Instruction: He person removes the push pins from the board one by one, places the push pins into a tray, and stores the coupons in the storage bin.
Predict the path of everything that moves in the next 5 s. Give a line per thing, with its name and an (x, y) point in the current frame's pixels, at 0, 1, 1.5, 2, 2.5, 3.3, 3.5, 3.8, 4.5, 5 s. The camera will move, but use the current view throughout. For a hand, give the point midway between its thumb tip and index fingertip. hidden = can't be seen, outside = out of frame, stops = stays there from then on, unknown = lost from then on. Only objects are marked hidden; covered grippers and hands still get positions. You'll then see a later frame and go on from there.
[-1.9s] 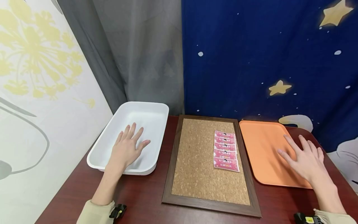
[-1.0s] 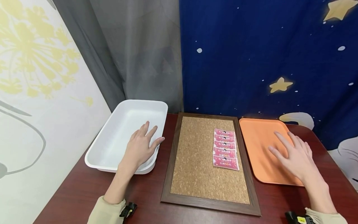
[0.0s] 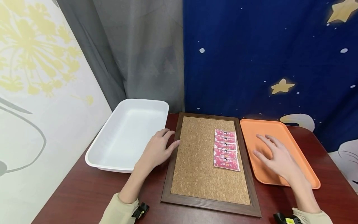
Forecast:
left hand: (174, 137) (195, 148) (203, 157) (210, 160) stops
right hand: (253, 144) (232, 154) (229, 160) (226, 161) stops

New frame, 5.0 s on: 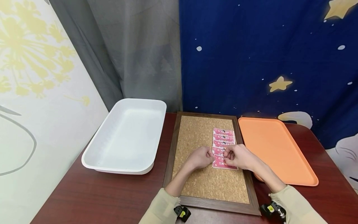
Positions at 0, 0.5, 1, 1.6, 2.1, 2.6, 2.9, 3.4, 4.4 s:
pink coupon: (224, 162) (224, 163) (225, 162) (222, 159) (216, 155) (208, 153) (202, 150) (187, 142) (153, 128)
metal push pin: (225, 157) (225, 157) (229, 156) (233, 154) (241, 148) (252, 144) (259, 143) (265, 142) (273, 144)
left hand: (210, 160) (209, 160) (210, 160) (207, 156) (202, 153) (193, 151) (187, 149) (171, 143) (137, 133)
right hand: (223, 159) (223, 160) (227, 158) (231, 157) (239, 150) (251, 145) (257, 144) (264, 143) (271, 144)

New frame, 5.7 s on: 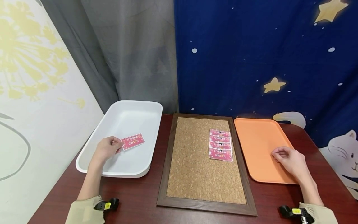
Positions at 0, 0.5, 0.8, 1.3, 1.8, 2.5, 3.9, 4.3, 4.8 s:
left hand: (117, 145) (117, 147) (117, 147) (120, 141) (136, 138) (156, 141) (195, 143) (202, 143) (205, 145)
right hand: (271, 154) (271, 155) (272, 154) (272, 150) (267, 146) (258, 143) (233, 142) (226, 146) (221, 150)

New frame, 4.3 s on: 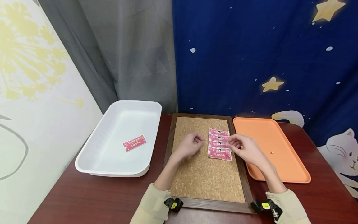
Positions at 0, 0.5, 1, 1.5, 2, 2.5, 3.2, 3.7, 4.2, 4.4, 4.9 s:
left hand: (201, 143) (204, 144) (205, 147) stops
right hand: (225, 145) (220, 150) (218, 151) (218, 150) (218, 150) (218, 150) (218, 150) (217, 151) (218, 151) (218, 150) (222, 150)

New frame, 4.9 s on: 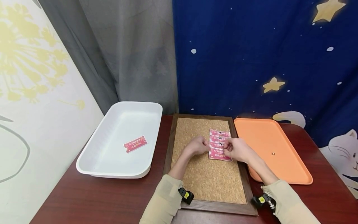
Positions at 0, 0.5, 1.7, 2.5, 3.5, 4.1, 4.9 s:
pink coupon: (220, 154) (217, 152) (176, 134) (143, 137) (133, 146) stops
metal push pin: (224, 149) (233, 147) (261, 147) (279, 153) (280, 157) stops
left hand: (206, 151) (203, 148) (161, 134) (128, 139) (116, 149) (114, 147) (130, 136)
right hand: (223, 151) (231, 148) (259, 149) (277, 153) (279, 158) (281, 158) (280, 152)

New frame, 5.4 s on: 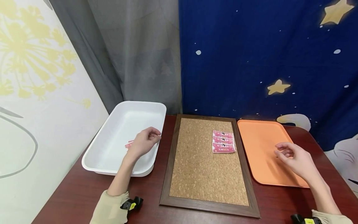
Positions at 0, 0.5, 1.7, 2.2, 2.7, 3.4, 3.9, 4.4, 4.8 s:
left hand: (156, 137) (172, 137) (203, 146) (208, 146) stops
right hand: (274, 150) (261, 147) (230, 145) (224, 147) stops

